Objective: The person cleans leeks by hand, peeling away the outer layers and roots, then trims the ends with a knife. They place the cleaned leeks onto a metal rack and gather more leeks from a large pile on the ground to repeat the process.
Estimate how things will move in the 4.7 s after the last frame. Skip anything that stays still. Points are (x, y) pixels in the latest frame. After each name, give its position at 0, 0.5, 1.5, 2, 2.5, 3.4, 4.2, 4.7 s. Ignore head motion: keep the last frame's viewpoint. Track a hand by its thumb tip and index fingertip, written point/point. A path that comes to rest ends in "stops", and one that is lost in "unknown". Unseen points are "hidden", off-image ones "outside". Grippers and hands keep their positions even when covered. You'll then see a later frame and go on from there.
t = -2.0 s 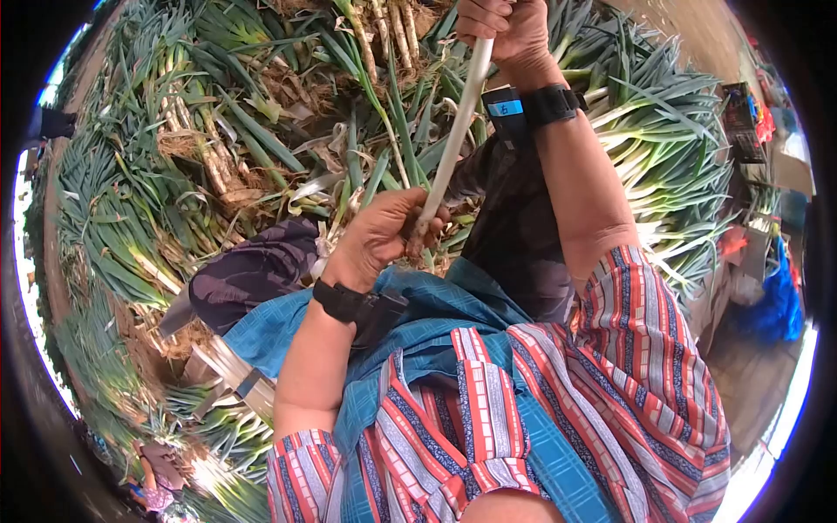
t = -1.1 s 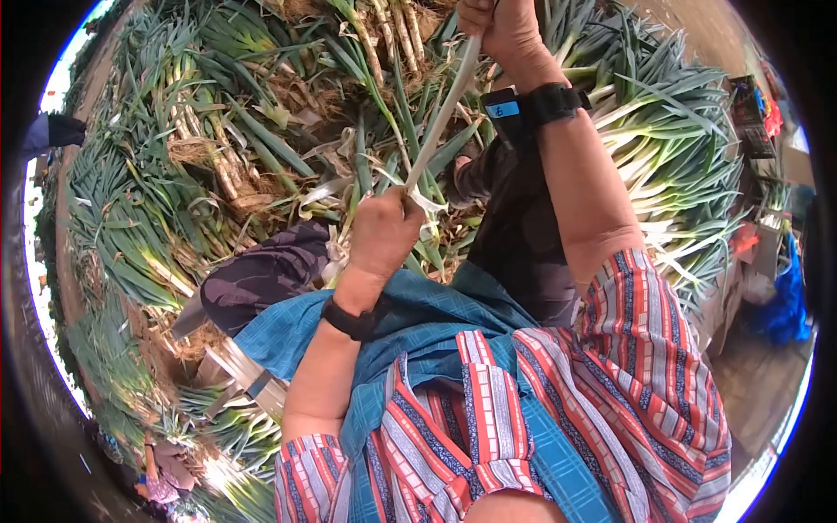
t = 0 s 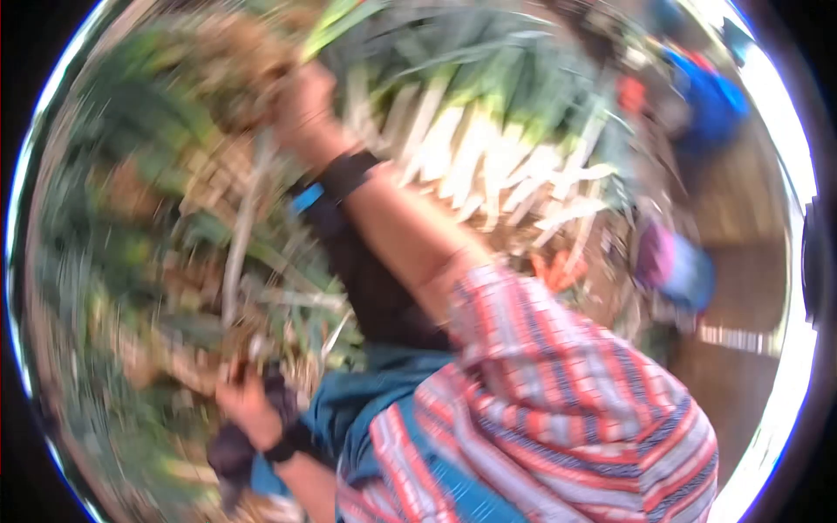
slender peeled leek: (265, 150) (625, 135) hidden hidden hidden hidden hidden hidden
leek with splayed green leaves: (195, 197) (195, 197) (185, 203) (160, 227) (200, 320) (208, 321) (209, 284) (223, 228)
left hand: (233, 347)/(227, 334) (301, 288)/(303, 289) (212, 346)/(200, 333) (192, 318)/(182, 308) (187, 299)/(198, 293) (165, 315)/(170, 307) (165, 293)/(176, 287) (219, 326)/(236, 324)
right hand: (301, 27)/(276, 53) (649, 75)/(638, 84) (216, 240)/(221, 232) (190, 280)/(196, 276) (283, 400)/(295, 378) (194, 318)/(209, 324) (151, 256)/(164, 260) (167, 189)/(176, 191)

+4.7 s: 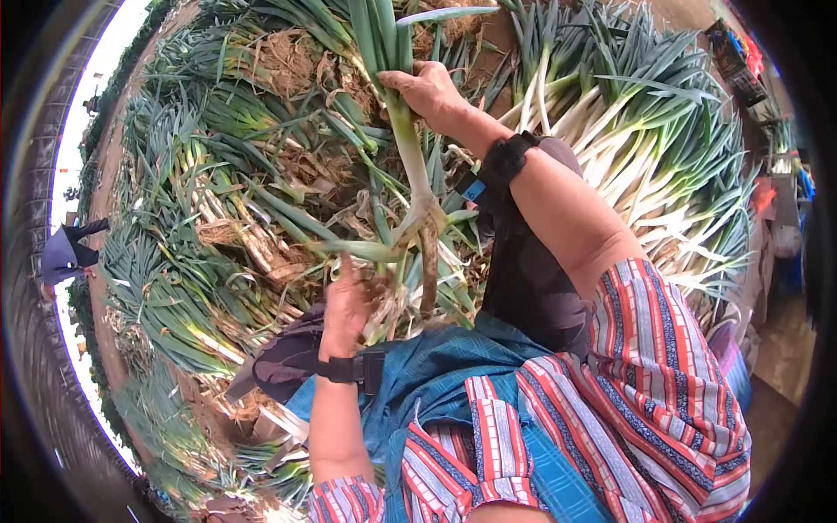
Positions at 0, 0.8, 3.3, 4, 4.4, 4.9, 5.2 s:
leek with splayed green leaves: (407, 137) (458, 112) (631, 67) hidden hidden hidden hidden
thick leek with broad green leaves: (381, 52) (381, 52) (381, 52) (381, 51) (355, 58) (344, 178) (347, 195)
left hand: (361, 231)/(373, 236) (432, 277)/(444, 270) (311, 261)/(327, 268) (339, 230)/(334, 209) (339, 213)/(332, 201) (290, 138)/(312, 142) (246, 183)/(285, 172)
right hand: (368, 70)/(372, 77) (432, 26)/(432, 46) (640, 37)/(639, 32) (394, 107)/(383, 102) (351, 111)/(356, 114) (386, 310)/(392, 302) (356, 319)/(387, 292)

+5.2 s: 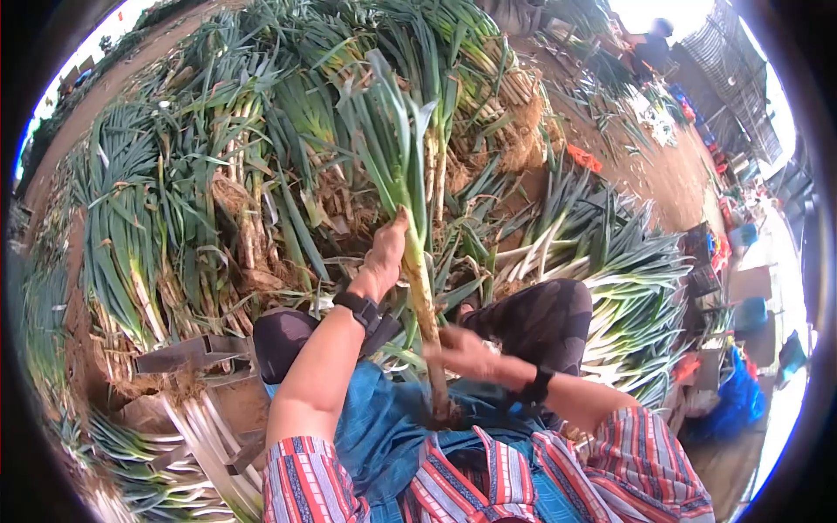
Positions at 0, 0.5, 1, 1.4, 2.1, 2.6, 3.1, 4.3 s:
thick leek with broad green leaves: (413, 248) (404, 254) (475, 230) (489, 219) (540, 215) (519, 231) (493, 235) (517, 238)
left hand: (405, 183)/(423, 200) (392, 187)/(396, 206) (432, 198)/(440, 202) (441, 191)/(456, 198) (471, 218)/(471, 222) (492, 225)/(502, 221) (474, 237)/(466, 230) (486, 280)/(491, 275)
right hand: (416, 352)/(430, 342) (414, 256)/(410, 267) (455, 177)/(441, 196) (463, 165)/(455, 171) (519, 163)/(502, 159) (497, 173)/(484, 171) (498, 201)/(479, 181) (482, 177)/(485, 164)

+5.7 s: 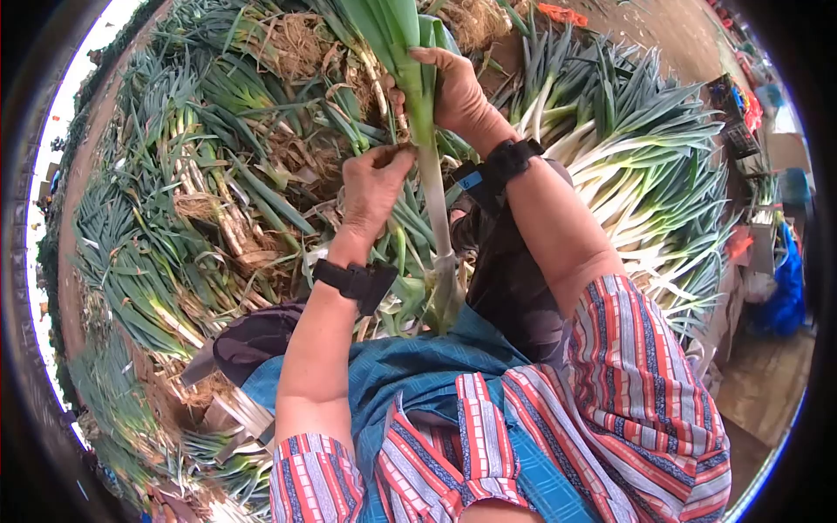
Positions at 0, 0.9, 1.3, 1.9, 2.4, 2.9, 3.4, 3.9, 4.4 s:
thick leek with broad green leaves: (422, 131) (409, 138) (415, 152) (420, 164) (429, 172) (444, 154) (485, 134) (497, 136) (479, 129)
left hand: (419, 146)/(412, 145) (380, 163)/(380, 164) (408, 161)/(401, 156) (411, 169)/(407, 164) (405, 186)/(402, 172) (404, 251)/(403, 253) (454, 262)/(443, 249) (399, 351)/(383, 359) (421, 251)/(426, 202)
right hand: (409, 40)/(378, 59) (394, 37)/(356, 55) (402, 45)/(361, 62) (406, 52)/(372, 65) (414, 46)/(383, 60) (442, 28)/(413, 46) (511, 4)/(494, 13) (524, 35)/(511, 36) (492, 8)/(479, 25)

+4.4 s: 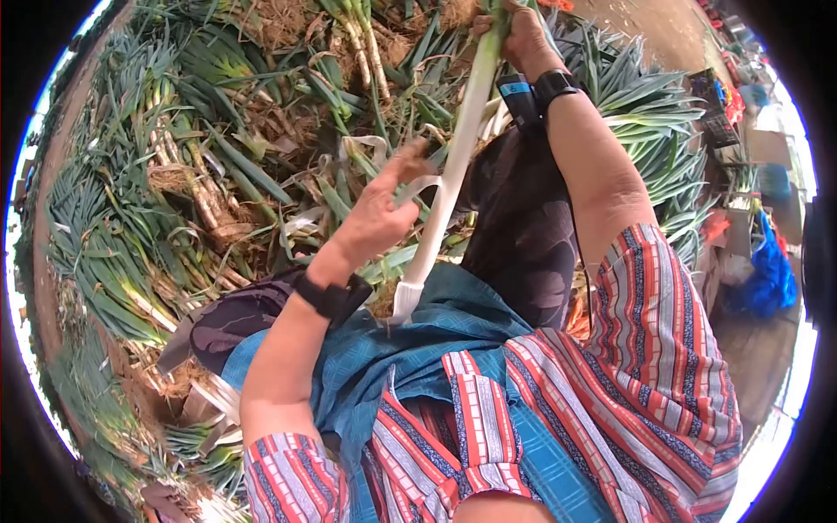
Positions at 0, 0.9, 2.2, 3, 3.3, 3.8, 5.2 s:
thick leek with broad green leaves: (479, 85) (506, 114) (102, 400) hidden hidden hidden hidden
leek with upright green leaves: (369, 34) (369, 34) (369, 34) (369, 34) (305, 8) (314, 8) (191, 142)
left hand: (424, 196)/(429, 147) (403, 277)/(425, 271) (180, 476)/(179, 475) (183, 224)/(181, 215) (324, 188)/(318, 174) (307, 173)/(305, 158) (239, 73)/(262, 70)
right hand: outside (519, 16)/(511, 20) unknown

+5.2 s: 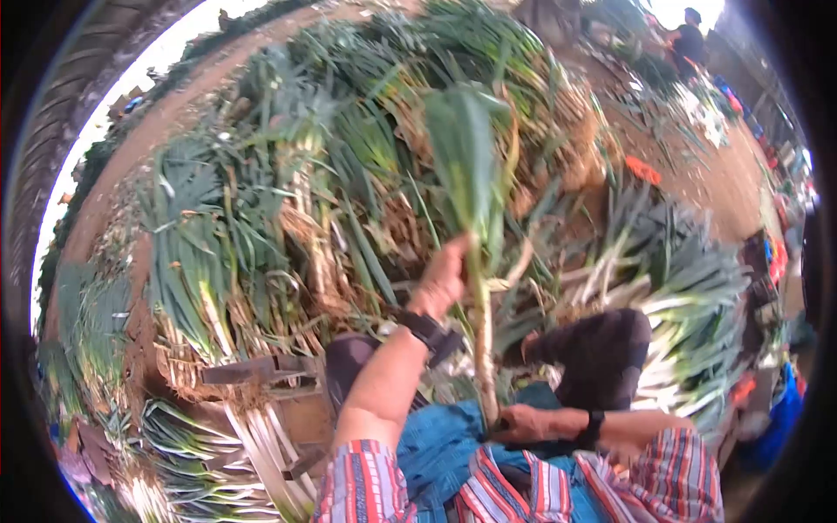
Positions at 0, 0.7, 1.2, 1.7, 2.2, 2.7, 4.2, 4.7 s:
leek with upright green leaves: (476, 268) (393, 290) (498, 303) (604, 310) (606, 272) (593, 277) (592, 260) (642, 267)
left hand: (481, 215)/(493, 220) (430, 232)/(436, 238) (521, 241)/(516, 242) (540, 323)/(534, 330) (554, 256)/(557, 258) (530, 272)/(534, 269) (569, 279)/(563, 265) (537, 343)/(529, 338)
right hand: (483, 443)/(482, 426) (468, 386)/(479, 392) (503, 209)/(492, 211) (550, 215)/(542, 212) (569, 209)/(559, 208) (550, 241)/(533, 222) (601, 196)/(588, 195) (643, 180)/(631, 198)

